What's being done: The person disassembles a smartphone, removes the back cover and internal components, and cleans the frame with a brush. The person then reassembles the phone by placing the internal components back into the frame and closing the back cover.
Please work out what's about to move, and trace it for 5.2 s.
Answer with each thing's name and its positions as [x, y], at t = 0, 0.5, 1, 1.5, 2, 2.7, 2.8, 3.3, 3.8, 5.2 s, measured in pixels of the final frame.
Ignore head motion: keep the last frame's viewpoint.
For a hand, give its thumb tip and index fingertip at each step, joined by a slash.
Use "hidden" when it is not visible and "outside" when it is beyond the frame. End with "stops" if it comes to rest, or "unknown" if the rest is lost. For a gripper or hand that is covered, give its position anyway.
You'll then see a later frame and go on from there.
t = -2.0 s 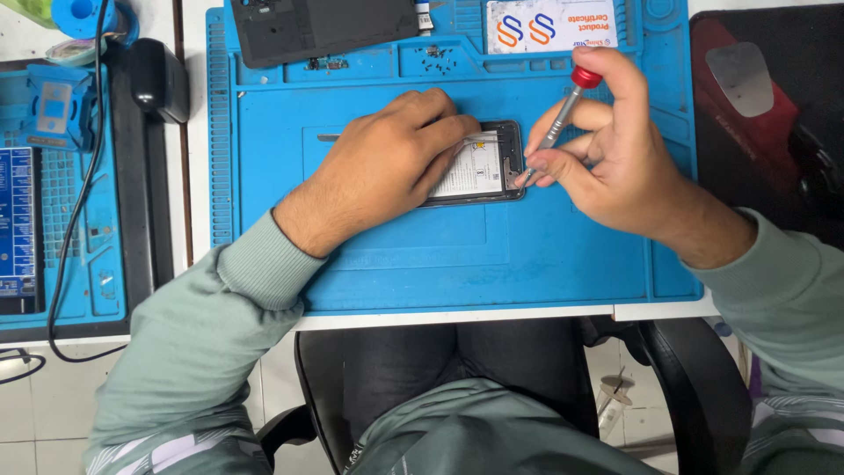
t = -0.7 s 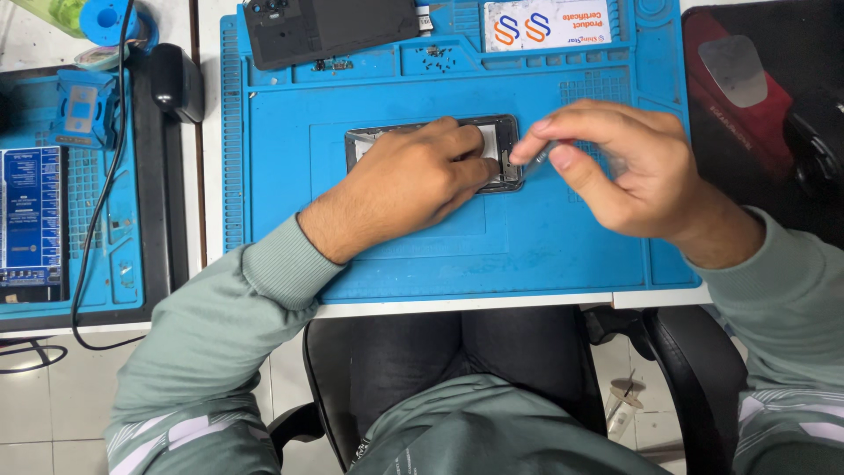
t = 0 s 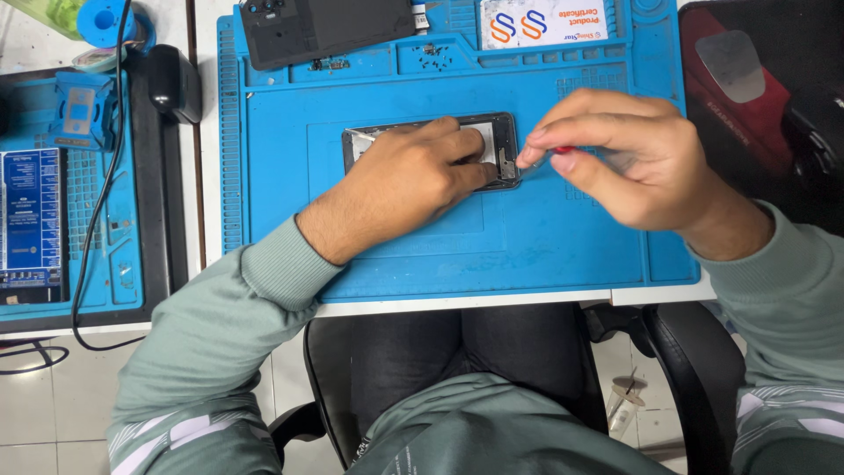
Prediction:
red-capped precision screwdriver: [543, 156] [539, 162] [539, 151] [541, 148] [542, 147] [568, 126] [576, 116] [565, 124] [606, 96] [643, 52]
metal tweezers: [367, 135] [367, 134] [351, 129] [364, 132] [363, 133] [352, 132] [351, 132] [354, 131] [349, 130] hidden
left hand: [469, 182]/[488, 173] [468, 183]/[489, 170] [468, 174]/[476, 162] [473, 186]/[486, 169] [477, 181]/[488, 167] [474, 172]/[477, 159] [475, 168]/[473, 158] [482, 169]/[480, 155] [476, 165]/[479, 153] [315, 39]/[319, 14]
right hand: [554, 157]/[538, 146] [542, 181]/[541, 153] [546, 154]/[529, 130] [528, 159]/[533, 106] [531, 156]/[536, 109] [556, 125]/[590, 58] [561, 117]/[599, 41] [552, 122]/[577, 53] [588, 97]/[653, 16] [638, 36]/outside

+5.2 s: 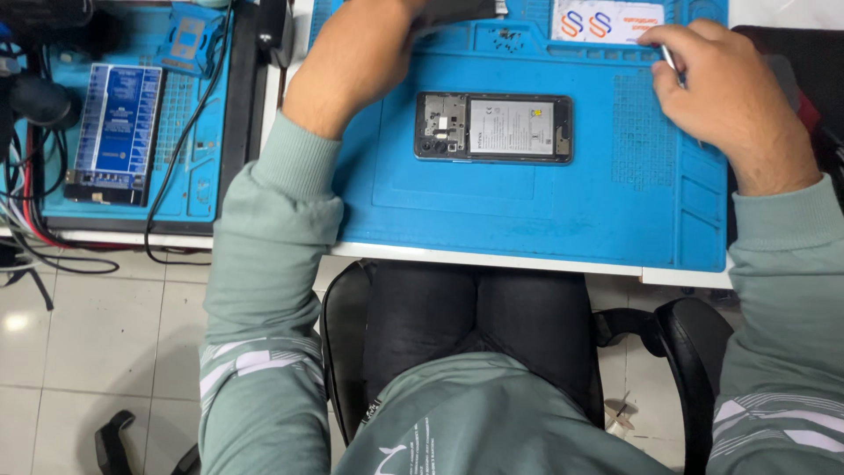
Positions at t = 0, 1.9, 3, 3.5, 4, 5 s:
red-capped precision screwdriver: [670, 59] [711, 123] stops
left hand: [406, 32]/[414, 13] outside unknown
right hand: [660, 70]/[651, 42] [471, 177]/[468, 91] [530, 100]/[532, 20] [568, 72]/[546, 25] [555, 121]/[515, 82] [641, 33]/[620, 40]

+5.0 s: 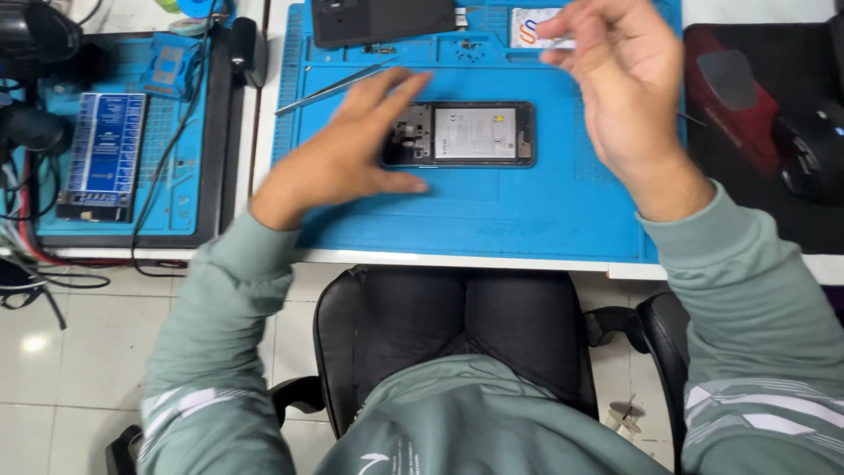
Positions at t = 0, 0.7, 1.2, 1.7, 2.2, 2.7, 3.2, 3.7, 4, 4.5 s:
smartphone without back cover: [459, 135] [483, 100] [510, 105] [513, 105] [515, 105] [515, 104] [511, 104] [509, 106] [509, 105] [490, 89]
small clear plastic pry pick: [559, 44] [547, 83] [539, 108] [539, 110] [543, 109] [542, 112] [536, 105] [534, 108] [533, 110] hidden
left hand: [425, 187]/[432, 74] [481, 31]/outside [525, 74]/[507, 9] [524, 73]/outside [506, 40]/[513, 4] [519, 61]/outside [529, 81]/outside [527, 80]/outside [529, 77]/outside [496, 103]/outside
right hand: [590, 27]/[574, 35] [580, 50]/[575, 51] [550, 89]/[551, 56] [551, 97]/[572, 43] [553, 97]/[585, 43] [553, 96]/[585, 44] [545, 113]/[562, 50] [540, 118]/[560, 58] [536, 126]/[555, 57] [483, 163]/[522, 58]

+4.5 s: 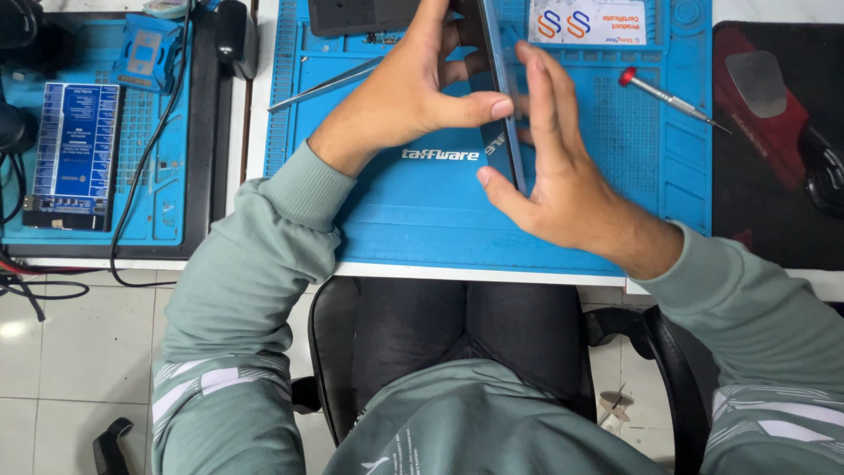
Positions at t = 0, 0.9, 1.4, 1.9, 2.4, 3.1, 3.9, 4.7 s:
smartphone without back cover: [496, 90] [511, 82] [555, 28] [534, 29] outside [500, 102] [502, 100] [496, 107]
red-capped precision screwdriver: [673, 100] [673, 100] [673, 100] [673, 100] [738, 92] [774, 88] hidden [800, 91]
left hand: [504, 111]/outside [487, 87]/outside outside outside [495, 49]/outside [479, 102]/[509, 63] [465, 97]/[469, 59] [467, 111]/[464, 86]
right hand: [487, 174]/[540, 65] [518, 155]/[532, 51] [581, 73]/outside [553, 102]/outside [569, 126]/[584, 34] [759, 61]/[795, 42] outside [550, 91]/[557, 82]

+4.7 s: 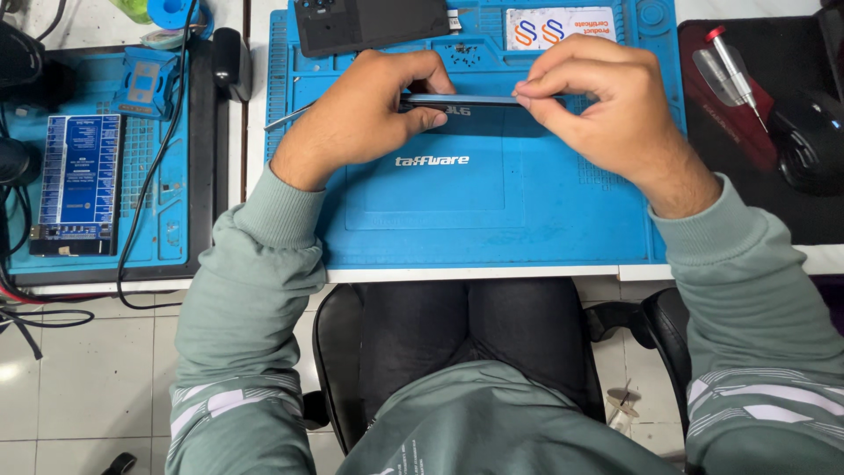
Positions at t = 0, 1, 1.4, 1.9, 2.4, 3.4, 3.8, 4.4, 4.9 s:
smartphone without back cover: [475, 113] [484, 108] [493, 101] [542, 74] [516, 116] [510, 123] [524, 110] [576, 62] [576, 60]
left hand: [449, 119]/[444, 97] [448, 110]/[446, 87] [453, 104]/[444, 85] [495, 105]/[487, 103] [458, 75]/[464, 51] [446, 70]/[464, 57] [453, 66]/[457, 67] [449, 41]/[441, 33] [441, 52]/[438, 45]
right hand: [523, 95]/[528, 87] [636, 12]/[640, 23] outside/[644, 15] [555, 42]/outside [524, 87]/[518, 42] [518, 94]/[513, 51] [533, 78]/[526, 35] [603, 17]/outside [605, 17]/outside

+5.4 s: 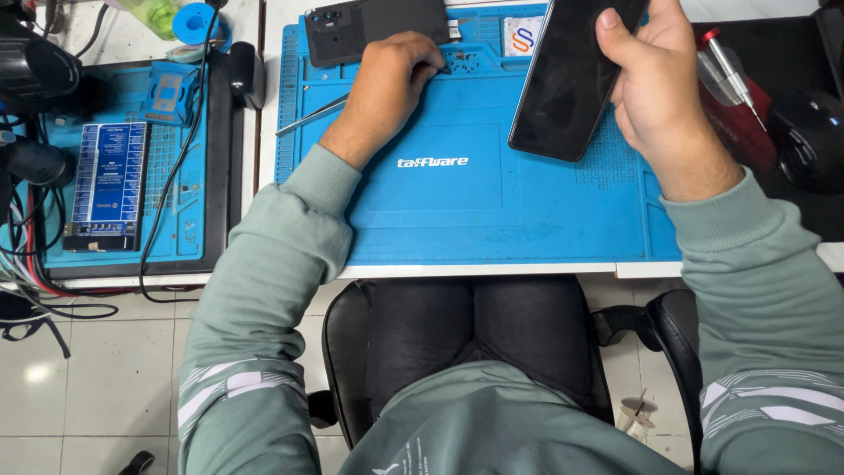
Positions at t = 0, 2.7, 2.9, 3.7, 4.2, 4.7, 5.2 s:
smartphone without back cover: [574, 63] [490, 105] [474, 125] stops
small clear plastic pry pick: hidden hidden hidden [536, 94] [527, 101] [515, 105] [510, 104]
small SIM card tray: [442, 66] hidden [447, 43] stops
left hand: [435, 68]/[440, 57] [453, 97]/[447, 75] [429, 114]/[416, 96] [429, 108]/[408, 98] [434, 108]/[411, 99] stops

